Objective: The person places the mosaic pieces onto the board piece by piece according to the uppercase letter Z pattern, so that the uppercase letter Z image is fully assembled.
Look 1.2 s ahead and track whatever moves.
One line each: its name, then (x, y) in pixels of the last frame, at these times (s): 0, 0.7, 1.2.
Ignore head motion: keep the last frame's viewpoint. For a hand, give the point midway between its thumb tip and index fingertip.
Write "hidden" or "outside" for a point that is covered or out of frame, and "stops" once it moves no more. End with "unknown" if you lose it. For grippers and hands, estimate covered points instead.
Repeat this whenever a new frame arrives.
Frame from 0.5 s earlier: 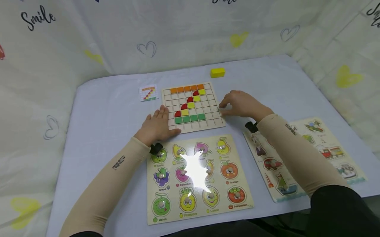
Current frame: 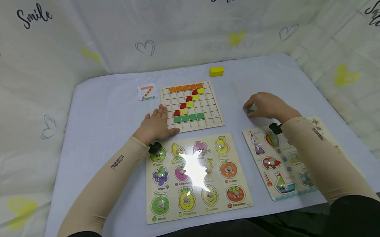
green square mosaic piece: (250, 111) (245, 110) (215, 113)
right hand: (252, 113) (250, 112) (218, 115)

